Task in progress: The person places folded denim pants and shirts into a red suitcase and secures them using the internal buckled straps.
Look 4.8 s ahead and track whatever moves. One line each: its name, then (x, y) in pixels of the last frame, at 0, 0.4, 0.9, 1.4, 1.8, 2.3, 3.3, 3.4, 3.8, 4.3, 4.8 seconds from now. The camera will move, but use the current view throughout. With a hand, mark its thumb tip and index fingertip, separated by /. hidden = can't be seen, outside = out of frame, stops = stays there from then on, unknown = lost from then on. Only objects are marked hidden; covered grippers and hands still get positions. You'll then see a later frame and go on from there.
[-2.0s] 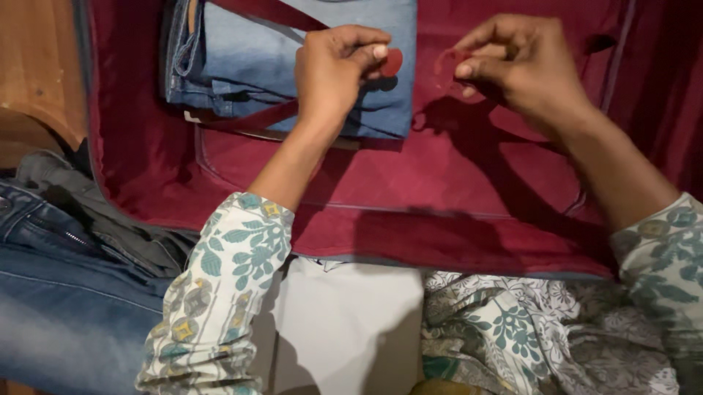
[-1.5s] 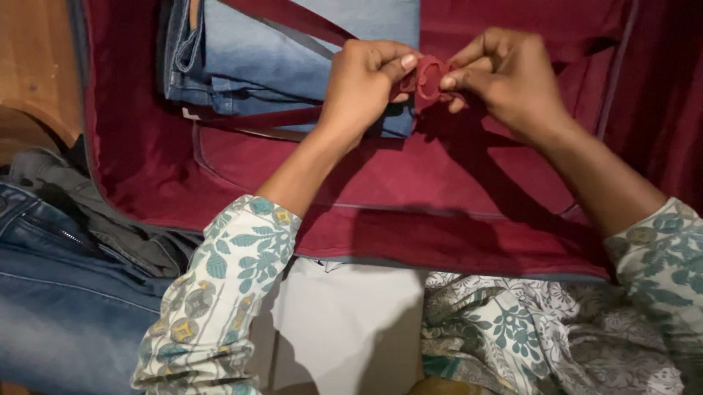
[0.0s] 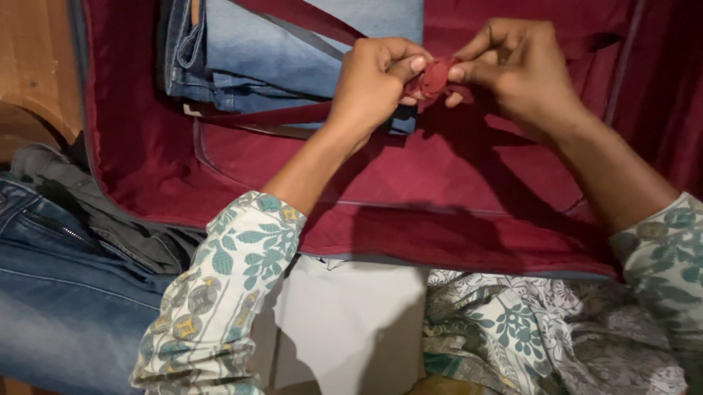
red strap with round disc clasp: (335, 31) (337, 31) (336, 31) (339, 32) (334, 31) (321, 25) (361, 48) (362, 34) (360, 49) (354, 41) (336, 26)
red strap with ring clasp: (461, 75) (462, 77) (460, 77) (461, 78) (459, 77) (456, 68) (470, 58) (477, 48) (476, 68) (481, 77) (465, 66)
left hand: (424, 56)/(435, 63) (428, 69)/(441, 68) (423, 71)/(430, 57) (428, 73)/(442, 69) (422, 78)/(438, 65) (411, 67)/(413, 49) (348, 61)/(346, 49) (348, 45)/(332, 35) (332, 3)/(319, 9) (362, 68)/(334, 47) (409, 111)/(419, 47)
right hand: (456, 64)/(458, 60) (455, 63)/(459, 59) (455, 70)/(455, 64) (451, 77)/(455, 60) (448, 78)/(456, 63) (445, 83)/(445, 44) (478, 87)/(495, 75) (501, 62)/(509, 48) (500, 67)/(532, 48) (579, 14)/(579, 8) (490, 78)/(511, 80)

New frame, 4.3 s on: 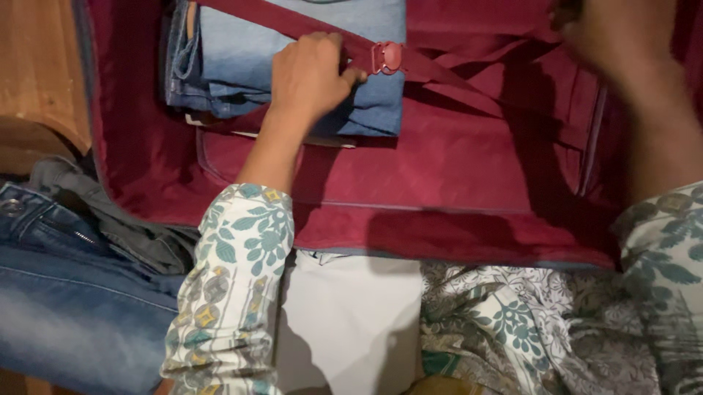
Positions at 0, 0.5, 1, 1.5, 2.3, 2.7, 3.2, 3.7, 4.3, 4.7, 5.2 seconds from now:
red strap with round disc clasp: (354, 49) (336, 37) (342, 56) (327, 50) (327, 50) (354, 65) (295, 35) (284, 39) (291, 47) stops
red strap with ring clasp: (478, 79) (463, 69) (450, 73) (446, 74) (444, 77) (443, 76) (449, 74) (452, 77) (449, 78) (451, 76) (450, 82)
folded light blue faded jeans: (286, 57) (286, 57) (286, 57) (286, 57) (286, 48) (281, 37) stops
left hand: (361, 75)/(334, 56) (409, 114)/(415, 52) (293, 23)/(280, 3) (239, 28)/(184, 13) (179, 6)/(167, 27) (345, 38)/(338, 21) (390, 76)/(379, 58) (384, 82)/(386, 67) (394, 80)/(391, 67) (396, 74)/(394, 65) (396, 80)/(401, 81)
right hand: (570, 14)/(570, 9) (487, 80)/(509, 81) (474, 67)/(478, 61) (467, 77)/(472, 64) (467, 73)/(469, 62) (444, 74)/(447, 38) (420, 95)/(433, 64) (412, 84)/(415, 75) (416, 80)/(426, 71) (416, 75)/(429, 67) (424, 84)/(414, 83)

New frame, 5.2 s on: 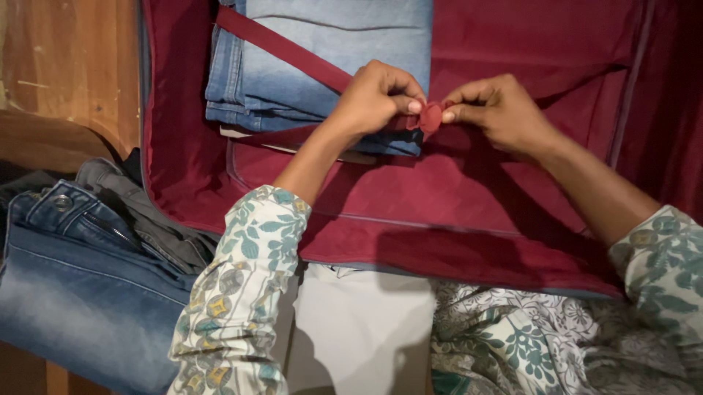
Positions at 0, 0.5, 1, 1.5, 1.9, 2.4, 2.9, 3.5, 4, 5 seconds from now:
red strap with round disc clasp: (324, 72) (330, 81) (325, 82) (292, 82) (281, 77) (108, 159) (122, 94) stops
red strap with ring clasp: (472, 112) (472, 118) (470, 117) (477, 110) (514, 94) (563, 74) stops
left hand: (420, 108)/(424, 108) (428, 118)/(428, 120) (410, 107)/(414, 115) (366, 46)/(371, 50) (292, 41)/(273, 25) (121, 41)/(74, 23) (209, 39)/(178, 21) (301, 101)/(275, 26) (299, 116)/(281, 31) (268, 36)/(233, 39)
right hand: (447, 112)/(437, 111) (449, 117)/(443, 110) (447, 126)/(447, 110) (469, 113)/(467, 99) (569, 71)/(589, 43) unknown

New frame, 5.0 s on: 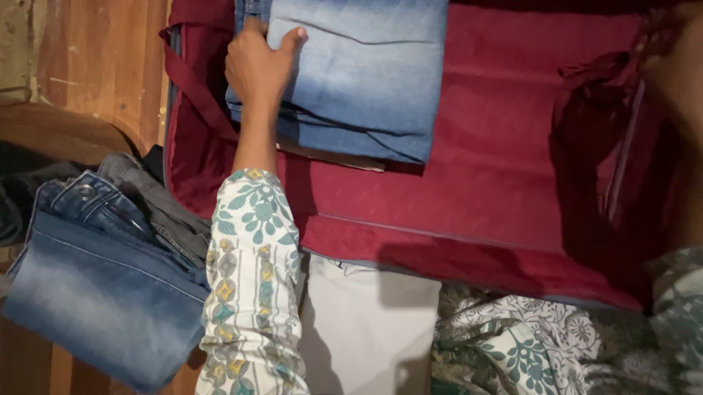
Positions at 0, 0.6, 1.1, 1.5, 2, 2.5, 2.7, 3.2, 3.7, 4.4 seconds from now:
folded light blue faded jeans: (341, 71) (327, 61) (325, 55) (324, 46) stops
left hand: (300, 32)/(265, 33) (246, 19)/(223, 17) outside outside outside outside (356, 43)/outside (343, 194)/(327, 145) (324, 243)/(307, 214) (285, 338)/(253, 324)
right hand: (652, 43)/(654, 37) (662, 38)/(664, 34) (664, 38)/(672, 27) (693, 49)/outside (695, 53)/outside (663, 60)/(676, 41) (620, 78)/(644, 53) (512, 145)/(526, 122) (437, 265)/(464, 235) (462, 248)/(480, 231)

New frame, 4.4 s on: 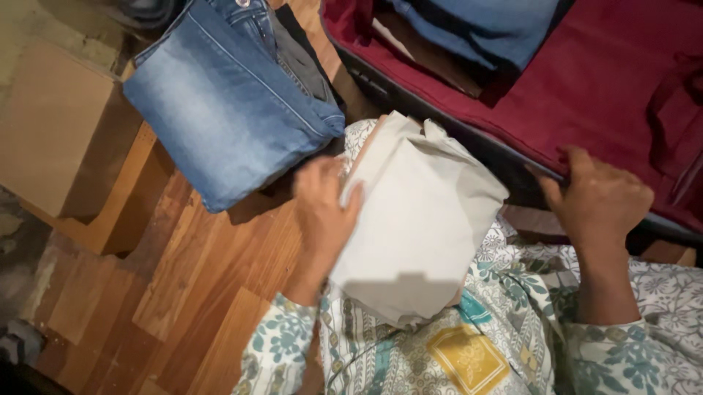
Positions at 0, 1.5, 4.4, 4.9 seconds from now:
folded blue jeans with metal button: (225, 104) (436, 149) outside outside
left hand: (361, 184)/(342, 157) (358, 89)/(336, 81) unknown
right hand: (542, 181)/(572, 165) (479, 196)/(496, 154) (497, 77)/outside (491, 143)/(489, 95)

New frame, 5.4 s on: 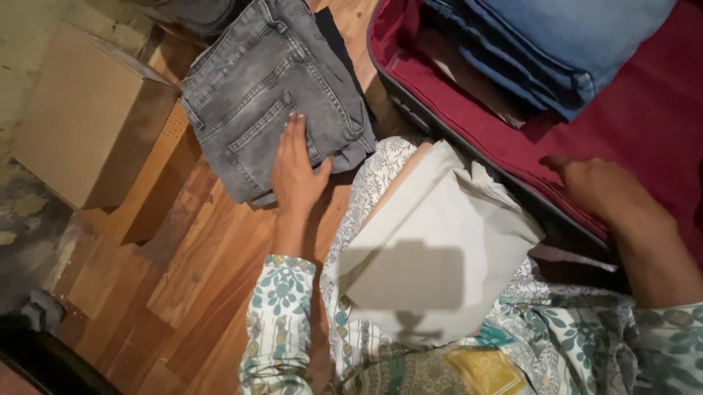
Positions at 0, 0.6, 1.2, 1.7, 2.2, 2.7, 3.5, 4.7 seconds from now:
folded gray washed jeans: (275, 99) (278, 112) (479, 119) (480, 137) outside outside outside outside
left hand: (331, 158)/(297, 116) (258, 109)/(241, 76) (561, 166)/(556, 129) (346, 111)/(371, 110) outside outside outside outside
right hand: (567, 177)/(552, 163) (552, 164)/(557, 145) (536, 163)/(545, 127) (556, 156)/(569, 121) outside outside outside outside

